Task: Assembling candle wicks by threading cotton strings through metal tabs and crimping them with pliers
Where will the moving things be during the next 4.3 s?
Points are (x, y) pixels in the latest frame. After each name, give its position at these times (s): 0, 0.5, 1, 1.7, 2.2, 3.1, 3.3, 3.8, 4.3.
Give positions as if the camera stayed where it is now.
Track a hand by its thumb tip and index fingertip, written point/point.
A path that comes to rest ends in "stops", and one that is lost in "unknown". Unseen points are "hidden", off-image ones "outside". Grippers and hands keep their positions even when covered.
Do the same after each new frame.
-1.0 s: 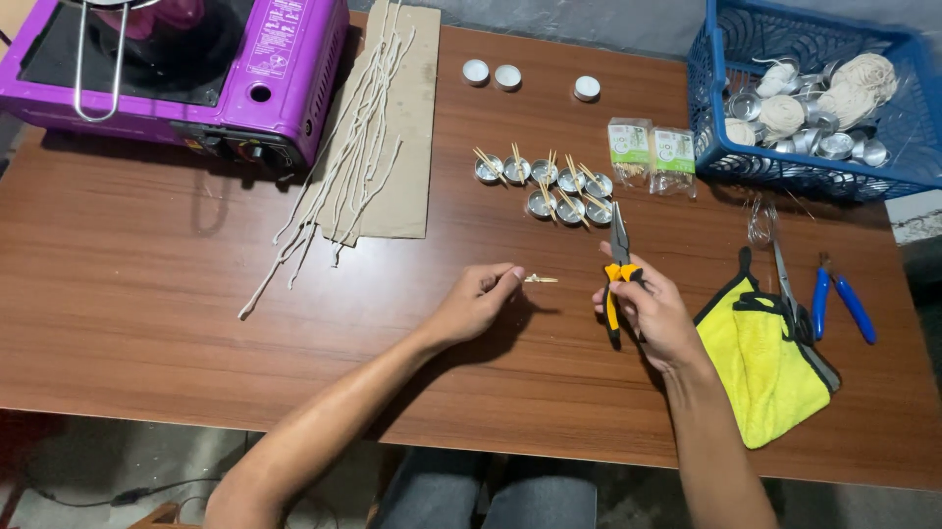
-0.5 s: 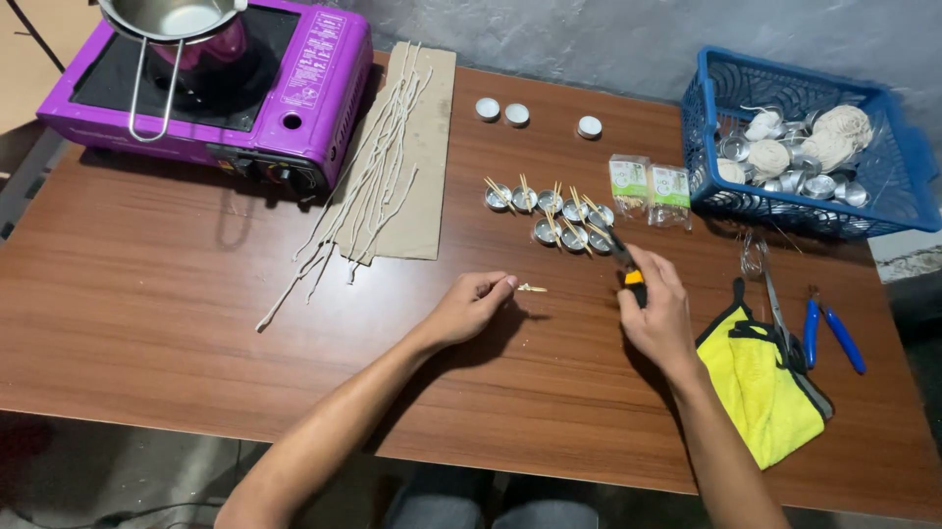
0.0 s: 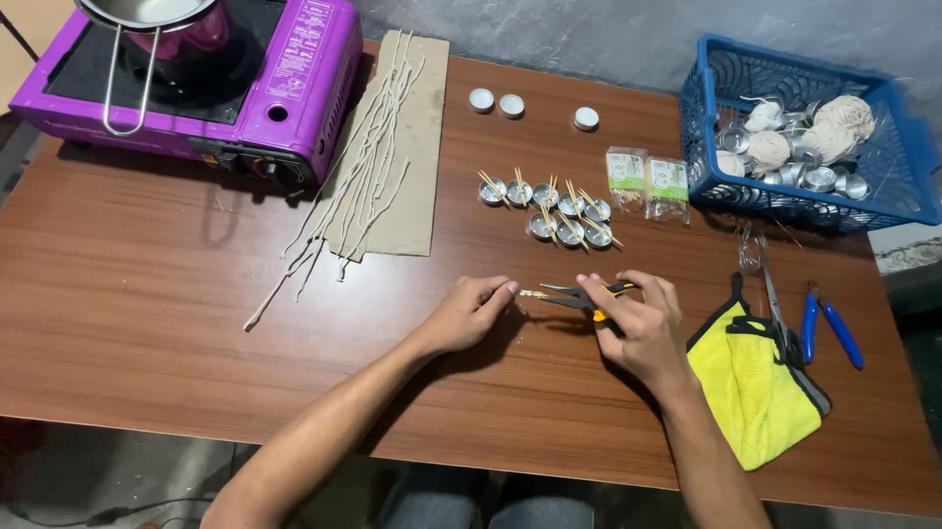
right hand: (601, 315)/(583, 283) (596, 319)/(578, 292) (595, 320)/(577, 292) (595, 318)/(578, 293) (594, 323)/(580, 300) (590, 321)/(588, 305) stops

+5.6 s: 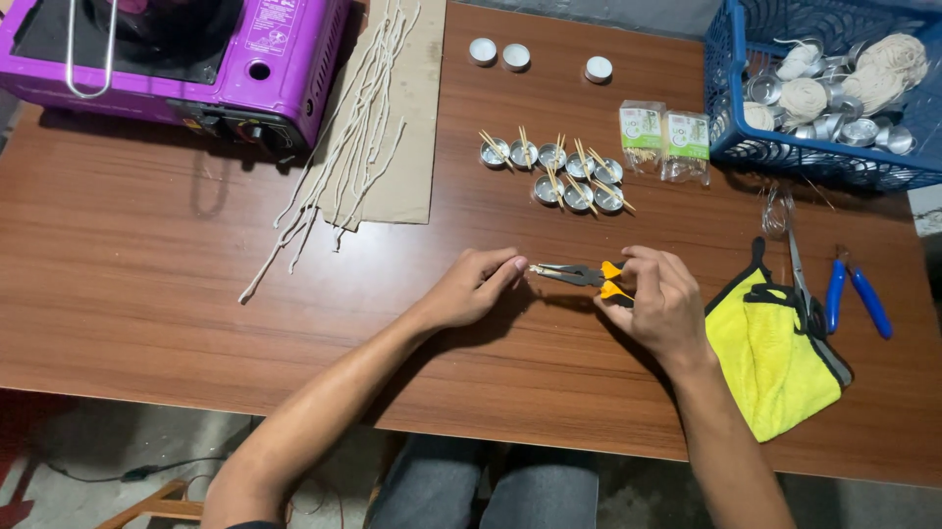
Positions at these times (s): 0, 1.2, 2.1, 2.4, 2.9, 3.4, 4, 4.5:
yellow and black needle-nose pliers: (603, 279) (597, 278) (575, 295) stops
short wick with metal tab: (539, 269) (533, 245) (536, 249) (536, 250) (536, 248) (536, 250) (538, 254) (541, 246)
right hand: (603, 287)/(630, 278) (612, 294)/(602, 309) (586, 313)/(581, 327) (585, 312)/(585, 327) (576, 307)/(595, 340) (576, 308)/(590, 347) (577, 310)/(573, 336) (576, 305)/(568, 330)

